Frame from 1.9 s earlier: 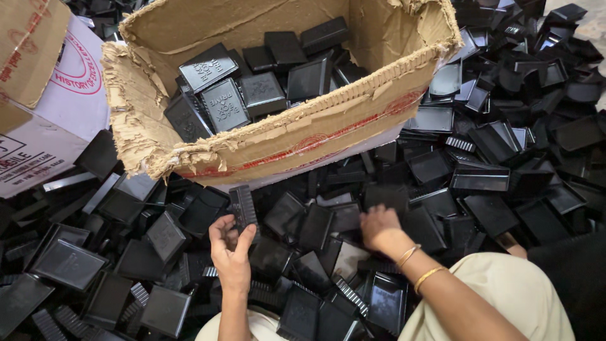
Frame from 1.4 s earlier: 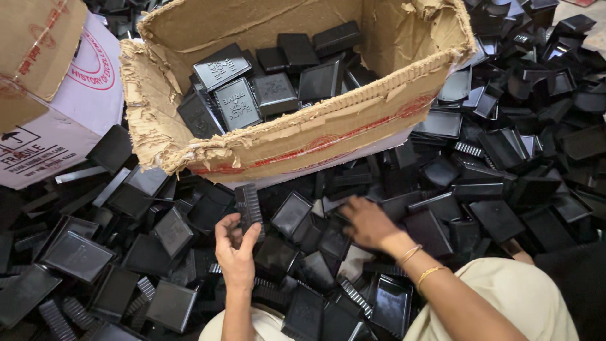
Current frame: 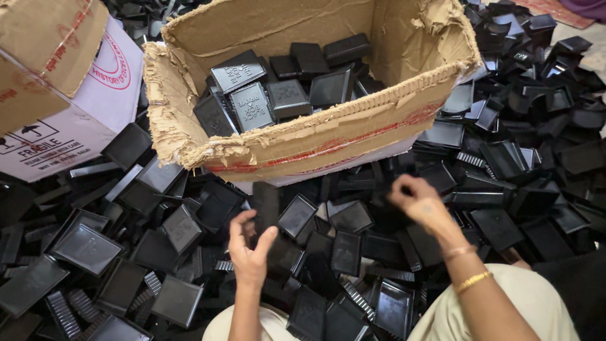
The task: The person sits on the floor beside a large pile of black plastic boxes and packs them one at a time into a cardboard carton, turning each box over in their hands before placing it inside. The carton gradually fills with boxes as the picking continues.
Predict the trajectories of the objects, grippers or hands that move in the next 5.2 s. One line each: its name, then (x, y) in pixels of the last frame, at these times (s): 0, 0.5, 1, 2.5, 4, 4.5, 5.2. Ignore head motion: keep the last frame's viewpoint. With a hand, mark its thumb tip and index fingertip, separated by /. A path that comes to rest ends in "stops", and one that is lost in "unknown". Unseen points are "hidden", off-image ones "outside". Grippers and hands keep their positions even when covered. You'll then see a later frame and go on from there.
black plastic box: (266, 207) (327, 228) (328, 233) (332, 215) (330, 226) (343, 227) (306, 204)
left hand: (273, 229)/(255, 214) (324, 257)/(315, 222) (322, 265)/(318, 227) (344, 253)/(322, 219) (340, 261)/(319, 221) (350, 263)/(333, 219) (291, 225)/(277, 206)
right hand: (389, 196)/(393, 193) (354, 233)/(352, 185) (344, 243)/(339, 196) (339, 229)/(335, 206) (349, 244)/(341, 195) (352, 224)/(350, 194) (327, 249)/(330, 229)

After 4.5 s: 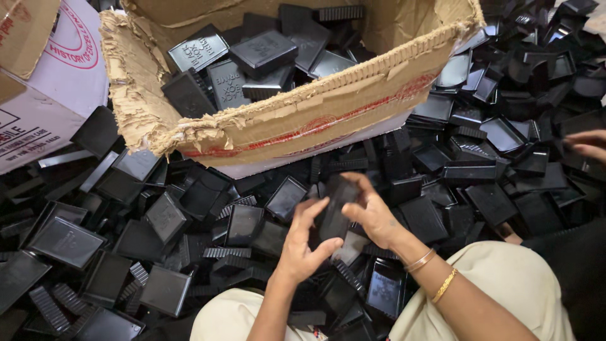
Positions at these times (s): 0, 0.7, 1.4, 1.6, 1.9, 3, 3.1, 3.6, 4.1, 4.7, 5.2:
black plastic box: (334, 208) (290, 189) (219, 43) stops
black plastic box: hidden hidden hidden hidden (217, 199) (311, 225) (315, 222) (288, 194) (167, 42) stops
black plastic box: hidden hidden hidden hidden hidden hidden hidden hidden hidden (237, 214) (306, 225)
left hand: (342, 244)/(324, 201) (277, 210)/(261, 191) (175, 186)/(172, 180) (203, 196)/(185, 171) (204, 211)/(201, 197) (316, 259)/(307, 229) (323, 262)/(300, 224) (264, 216)/(259, 185) (186, 172)/(186, 171) (246, 216)/(232, 200) (310, 246)/(289, 207)
right hand: (344, 205)/(342, 174) (320, 231)/(322, 210) (348, 246)/(336, 211) (342, 244)/(338, 208) (322, 238)/(318, 197) (322, 247)/(319, 189) (330, 221)/(329, 177) (344, 202)/(346, 166) (355, 227)/(362, 199) (341, 247)/(328, 208) (324, 220)/(310, 187)

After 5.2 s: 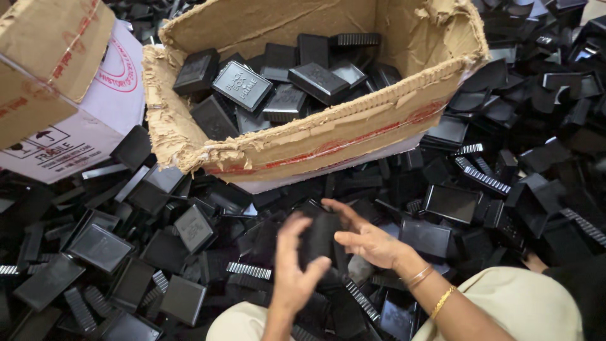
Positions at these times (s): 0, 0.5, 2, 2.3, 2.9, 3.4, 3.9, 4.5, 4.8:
black plastic box: (320, 241) (323, 240) (181, 51) (240, 48) stops
black plastic box: hidden hidden hidden hidden (338, 224) (342, 223) (337, 219) (320, 237) (320, 237)
left hand: (324, 262)/(304, 222) (328, 265)/(311, 225) (187, 102)/(137, 74) (190, 177)/(192, 173) (230, 200)/(230, 195) (321, 223)/(314, 218) (353, 252)/(306, 215) (344, 261)/(305, 220) (341, 258)/(311, 216)
right hand: (337, 237)/(325, 203) (340, 251)/(329, 197) (366, 276)/(362, 231) (358, 261)/(349, 231) (352, 241)/(335, 224) (355, 214)/(348, 195) (358, 210)/(346, 192) (341, 249)/(329, 221) (334, 252)/(327, 228)

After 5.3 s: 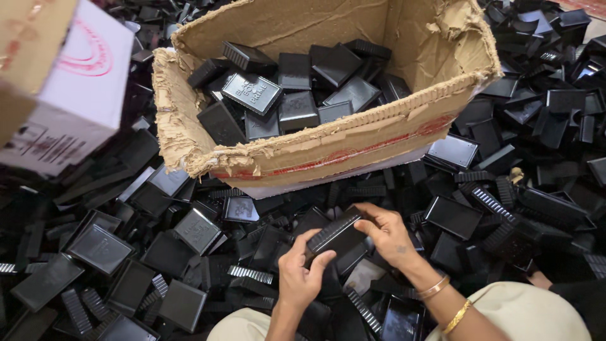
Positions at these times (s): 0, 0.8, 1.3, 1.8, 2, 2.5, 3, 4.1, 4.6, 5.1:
black plastic box: (337, 236) (219, 120) stops
black plastic box: hidden (344, 229) (339, 243) (334, 242) (340, 246) (340, 233) (224, 61) (297, 71) stops
black plastic box: hidden hidden hidden hidden hidden hidden hidden (424, 181) (405, 178) (315, 232)
left hand: (332, 250)/(321, 231) (275, 225)/(257, 215) (298, 231)/(292, 225) (344, 263)/(324, 222) (354, 273)/(330, 225) (336, 256)/(322, 228) (241, 102)/(192, 66) (356, 277)/(351, 273) (389, 339)/(418, 301) (317, 251)/(293, 220)
right hand: (353, 222)/(348, 208) (348, 247)/(350, 207) (341, 269)/(348, 210) (344, 257)/(349, 197) (348, 261)/(352, 198) (358, 232)/(353, 200) (341, 312)/(328, 282) (420, 187)/(434, 160) (398, 207)/(421, 166) (368, 268)/(359, 206)

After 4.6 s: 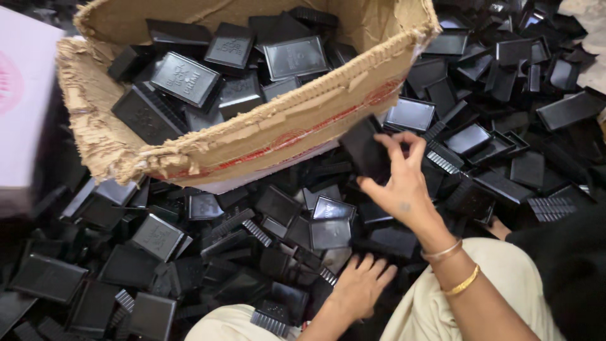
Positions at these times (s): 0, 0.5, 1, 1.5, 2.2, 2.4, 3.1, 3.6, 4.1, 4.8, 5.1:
black plastic box: (367, 150) (282, 220) (319, 221) (305, 207) (224, 14) stops
black plastic box: hidden hidden hidden hidden (351, 168) (357, 164) (411, 151) (448, 137) (463, 138) (445, 145) (442, 142)
left hand: (371, 307)/(395, 267) (284, 239)/(257, 211) (330, 262)/(313, 216) (296, 221)/(281, 203) (318, 259)/(314, 252) (313, 256)/(307, 247) (373, 196)/(356, 179) (359, 195)/(349, 175) (414, 195)/(412, 183) (387, 149)/(375, 151) (408, 163)/(400, 156)
right hand: (363, 181)/(380, 136) (340, 246)/(324, 186) (334, 238)/(321, 183) (326, 214)/(323, 201) (342, 188)/(352, 147) (348, 180)/(361, 139) (419, 147)/(437, 119) (462, 133)/(493, 110) (499, 121)/(510, 109) (480, 125)/(487, 111) (480, 124)/(488, 109)

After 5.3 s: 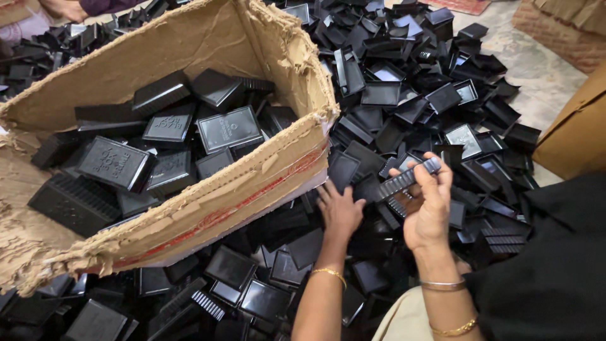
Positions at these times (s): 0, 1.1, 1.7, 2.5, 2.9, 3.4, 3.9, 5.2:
black plastic box: (409, 177) (292, 248) (262, 293) (178, 218) (134, 160) stops
black plastic box: hidden hidden hidden hidden hidden (257, 311) (242, 314) (241, 318)
left hand: (363, 201)/(348, 188) (279, 255)/(272, 232) outside/(235, 315) (127, 281)/(82, 258) (121, 312)/(109, 322) (167, 304)/(143, 307) outside/(235, 319) outside/(234, 331)
right hand: (424, 168)/(430, 156) (300, 254)/(284, 225) outside/(235, 277) (272, 318)/(267, 283) outside outside/(252, 296) (262, 336)/(244, 276) outside/(236, 276)

